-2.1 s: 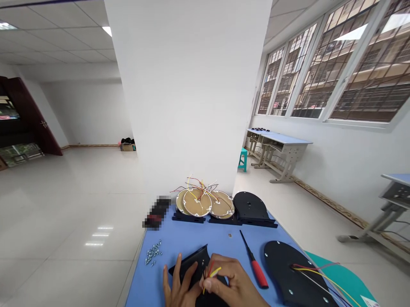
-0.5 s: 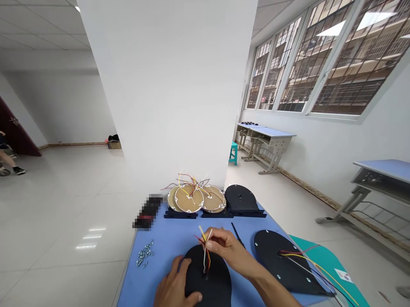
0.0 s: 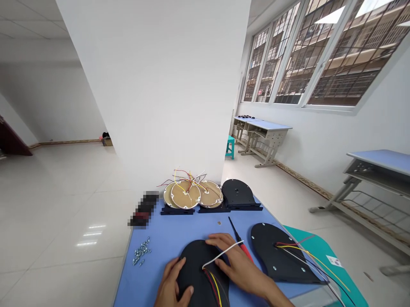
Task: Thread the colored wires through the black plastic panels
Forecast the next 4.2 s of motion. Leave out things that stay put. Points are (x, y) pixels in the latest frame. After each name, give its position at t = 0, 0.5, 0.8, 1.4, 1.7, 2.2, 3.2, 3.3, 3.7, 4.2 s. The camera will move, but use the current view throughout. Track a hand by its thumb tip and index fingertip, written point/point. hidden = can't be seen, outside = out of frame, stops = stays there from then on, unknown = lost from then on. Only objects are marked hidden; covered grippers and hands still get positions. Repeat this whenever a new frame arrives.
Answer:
left hand: (185, 284)/(184, 259) (182, 285)/(181, 263) (188, 293)/(184, 266) (182, 283)/(181, 264) (182, 277)/(176, 257) (186, 277)/(183, 261) (185, 278)/(181, 271) (185, 278)/(180, 271) (185, 279)/(181, 269) (183, 277)/(177, 265)
right hand: (219, 267)/(204, 246) (217, 268)/(207, 247) (215, 262)/(208, 246) (214, 260)/(207, 245) (214, 262)/(207, 246) (212, 256)/(205, 243) (200, 249)/(191, 238) (201, 248)/(192, 238) (203, 246)/(195, 235) (237, 244)/(229, 233)

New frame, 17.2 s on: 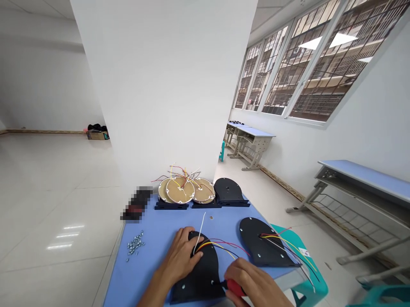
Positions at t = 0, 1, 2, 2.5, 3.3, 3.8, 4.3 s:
black plastic panel: (200, 271) (199, 270) (201, 267) (193, 253) stops
red-handled screwdriver: (232, 287) (227, 276) (223, 272) (215, 249) (205, 219) (205, 217) (201, 214)
left hand: (198, 254)/(204, 239) (199, 256)/(204, 242) (200, 264)/(196, 233) (132, 256)/(133, 255) (174, 240)/(174, 244) (183, 235)/(184, 236) (184, 231)/(189, 231)
right hand: (231, 284)/(226, 282) (221, 270)/(226, 272) (217, 266)/(223, 269) unknown

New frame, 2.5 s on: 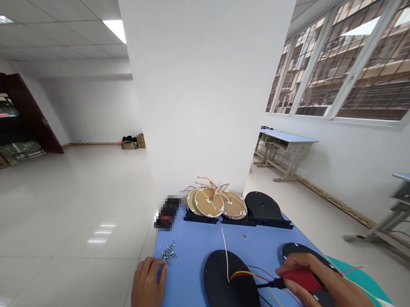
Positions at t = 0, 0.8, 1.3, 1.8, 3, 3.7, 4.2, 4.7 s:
black plastic panel: (229, 281) (229, 281) (229, 281) (229, 281) (232, 274) stops
red-handled screwdriver: (263, 278) (247, 240) (246, 237) (240, 233) (225, 230) (225, 232) (226, 235) (226, 236)
left hand: (167, 265)/(168, 264) (208, 256)/(208, 260) (218, 253)/(218, 252) (217, 247)/(223, 248) (218, 255)/(222, 246) stops

